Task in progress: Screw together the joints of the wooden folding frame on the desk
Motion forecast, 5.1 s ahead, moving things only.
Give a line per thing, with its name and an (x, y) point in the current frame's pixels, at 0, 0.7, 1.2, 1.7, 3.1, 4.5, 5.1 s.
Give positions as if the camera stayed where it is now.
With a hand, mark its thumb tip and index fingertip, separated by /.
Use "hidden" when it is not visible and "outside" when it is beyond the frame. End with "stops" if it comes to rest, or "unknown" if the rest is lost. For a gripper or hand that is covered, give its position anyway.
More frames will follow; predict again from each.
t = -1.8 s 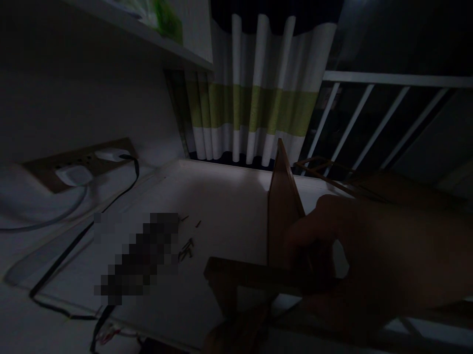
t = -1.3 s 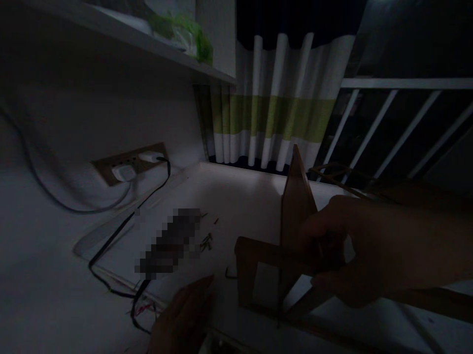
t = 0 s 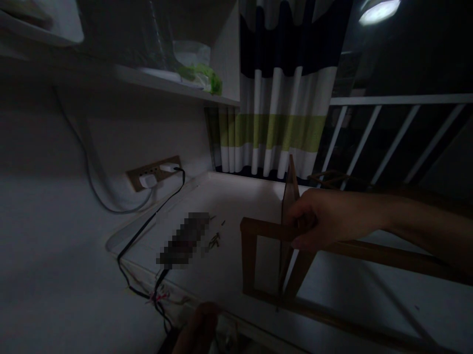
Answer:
wooden ladder-style frame with panel: (355, 270) (369, 306) (394, 334) (397, 337) outside hidden hidden
right hand: (293, 250)/(294, 248) (297, 281)/(298, 274) (302, 289)/(308, 283) (304, 295)/(307, 285) (310, 298)/(288, 214) (311, 299)/(293, 224) unknown

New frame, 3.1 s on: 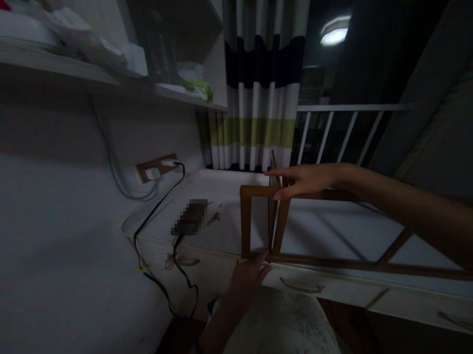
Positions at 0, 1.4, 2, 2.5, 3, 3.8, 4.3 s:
wooden ladder-style frame with panel: (355, 231) (372, 238) (384, 244) (386, 246) (371, 238) stops
small metal hex key: hidden hidden hidden (321, 233) (285, 288) (272, 271) (272, 270)
left hand: (268, 269)/(268, 252) (232, 236)/(242, 230) (271, 202)/(276, 189) (311, 219)/(308, 168) (307, 205)/(282, 188) stops
right hand: (276, 200)/(267, 175) (274, 192)/(269, 178) (297, 186)/(286, 175) (330, 246)/(320, 240) (290, 295)/(282, 296) (275, 276)/(268, 280) (276, 274)/(268, 274)

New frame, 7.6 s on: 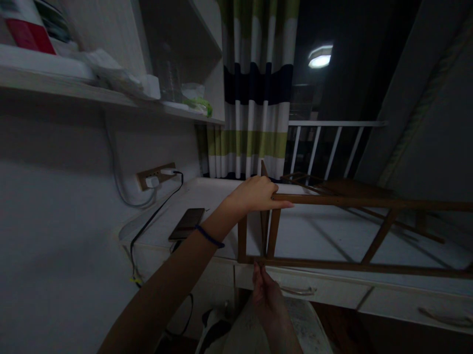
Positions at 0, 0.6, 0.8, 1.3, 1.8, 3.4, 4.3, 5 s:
wooden ladder-style frame with panel: (351, 234) (349, 234) (350, 233) (361, 233) stops
small metal hex key: (257, 265) (263, 262) (264, 261) (267, 263) (268, 268) (261, 261) (261, 266) (261, 271)
right hand: (257, 267)/(260, 267) (267, 274)/(269, 266) (266, 267)/(267, 265) (270, 262)/(274, 261) (274, 269)/(275, 268) (260, 261)/(257, 268) unknown

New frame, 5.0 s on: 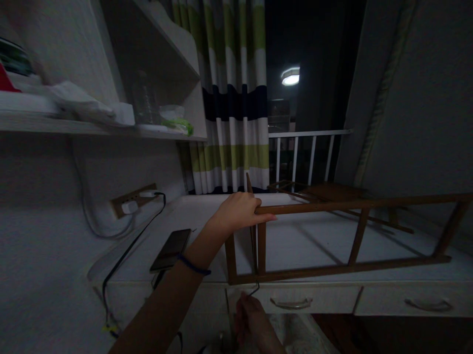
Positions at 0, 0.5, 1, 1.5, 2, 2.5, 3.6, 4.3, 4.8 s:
right hand: (242, 290)/(236, 312) (254, 277)/(247, 289) (259, 286)/(260, 298) (261, 291)/(262, 303) (257, 283)/(246, 296) (249, 284)/(249, 299) (248, 302)/(241, 308) (269, 289)/(265, 279) (251, 317)/(259, 298)

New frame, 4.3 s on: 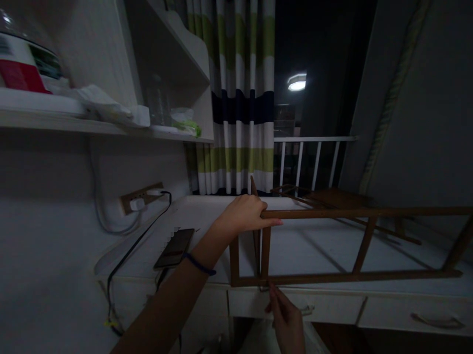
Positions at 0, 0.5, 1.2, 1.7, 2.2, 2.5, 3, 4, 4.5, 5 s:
wooden ladder-style frame with panel: (347, 245) (347, 244) (350, 242) (345, 243) (344, 245) (348, 245) (348, 251) (344, 252) (345, 252) (347, 254)
left hand: (283, 224)/(259, 216) (282, 223)/(259, 216) (276, 217)/(257, 214) (276, 219)/(259, 214) (271, 218)/(255, 214) (272, 217)/(254, 212) (271, 222)/(254, 217) (260, 218)/(261, 219) stops
right hand: (271, 293)/(267, 283) (252, 320)/(260, 302) (251, 293)/(246, 290) (243, 288)/(242, 286) (237, 296)/(244, 298) (238, 298)/(244, 302) (232, 299)/(239, 302) (236, 295)/(240, 294) (238, 291)/(240, 296) (243, 285)/(241, 292)

